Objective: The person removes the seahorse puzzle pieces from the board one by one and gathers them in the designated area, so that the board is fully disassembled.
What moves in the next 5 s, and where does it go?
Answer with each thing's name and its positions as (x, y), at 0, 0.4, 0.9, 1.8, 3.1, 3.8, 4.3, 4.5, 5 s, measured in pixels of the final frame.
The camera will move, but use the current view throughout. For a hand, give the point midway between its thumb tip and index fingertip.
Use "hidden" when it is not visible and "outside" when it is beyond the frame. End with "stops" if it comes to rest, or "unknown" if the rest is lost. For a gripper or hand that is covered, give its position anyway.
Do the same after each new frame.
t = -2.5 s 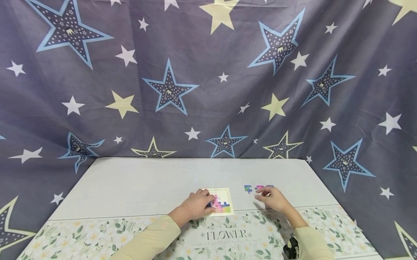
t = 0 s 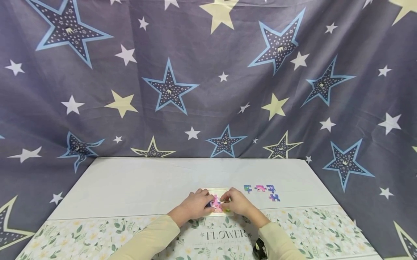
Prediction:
pink puzzle piece: (216, 201) (215, 200) (214, 200) (214, 200) (215, 199) (218, 197) (225, 197) (227, 197) (236, 197)
right hand: (216, 203) (216, 203) (216, 203) (216, 204) (217, 202) (219, 200) (225, 199) (228, 199) (236, 199)

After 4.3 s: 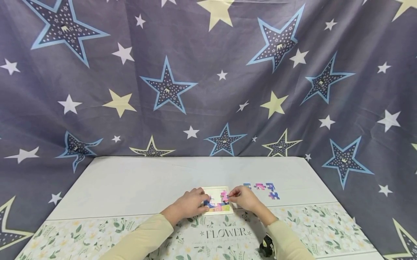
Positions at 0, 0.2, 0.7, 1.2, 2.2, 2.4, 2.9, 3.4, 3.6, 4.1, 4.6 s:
pink puzzle piece: (224, 196) (227, 196) (236, 196) (245, 196) (254, 196) (256, 195) (259, 195) stops
right hand: (225, 197) (228, 198) (236, 198) (244, 197) (254, 198) (256, 198) (260, 198) (262, 197) stops

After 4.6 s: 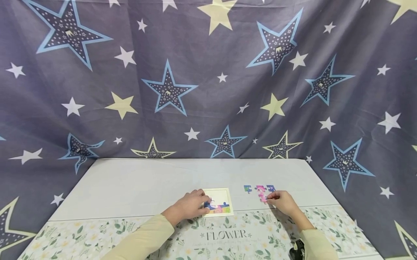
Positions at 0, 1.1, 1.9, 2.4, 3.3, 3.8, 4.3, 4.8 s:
left hand: (206, 205) (206, 205) (209, 212) stops
right hand: (263, 199) (256, 196) (232, 195) (217, 197) (210, 201) stops

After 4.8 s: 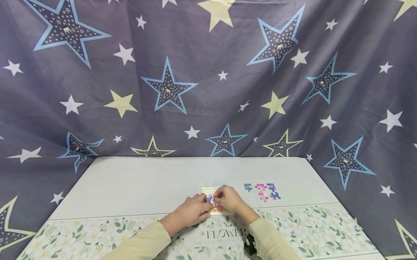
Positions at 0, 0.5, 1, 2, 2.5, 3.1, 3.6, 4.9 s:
blue and lilac puzzle piece: (209, 199) (211, 197) (217, 195) (228, 195) (233, 195) (242, 196) (247, 196) (252, 197)
right hand: (210, 199) (213, 196) (219, 194) (230, 194) (235, 194) (244, 195) (249, 195) (253, 197)

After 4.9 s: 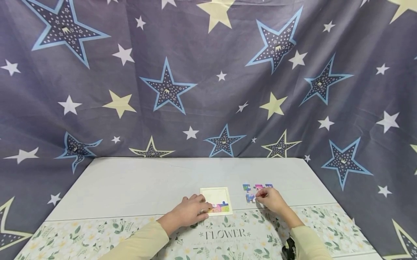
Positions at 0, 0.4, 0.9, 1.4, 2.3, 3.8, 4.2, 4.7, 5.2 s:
right hand: (252, 197) (251, 198) (251, 197) (251, 197) (248, 196) (226, 203) (224, 203) stops

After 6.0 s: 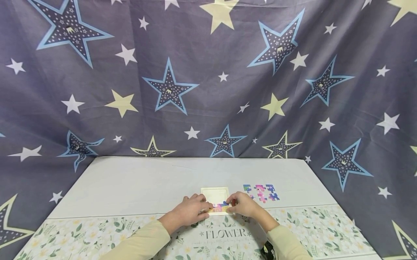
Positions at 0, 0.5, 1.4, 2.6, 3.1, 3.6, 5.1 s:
blue and green corner puzzle piece: (225, 207) (225, 206) (226, 205) (231, 204) (239, 204) (245, 204) (268, 205)
right hand: (222, 207) (222, 206) (223, 207) (229, 205) (237, 203) (243, 204) (265, 206)

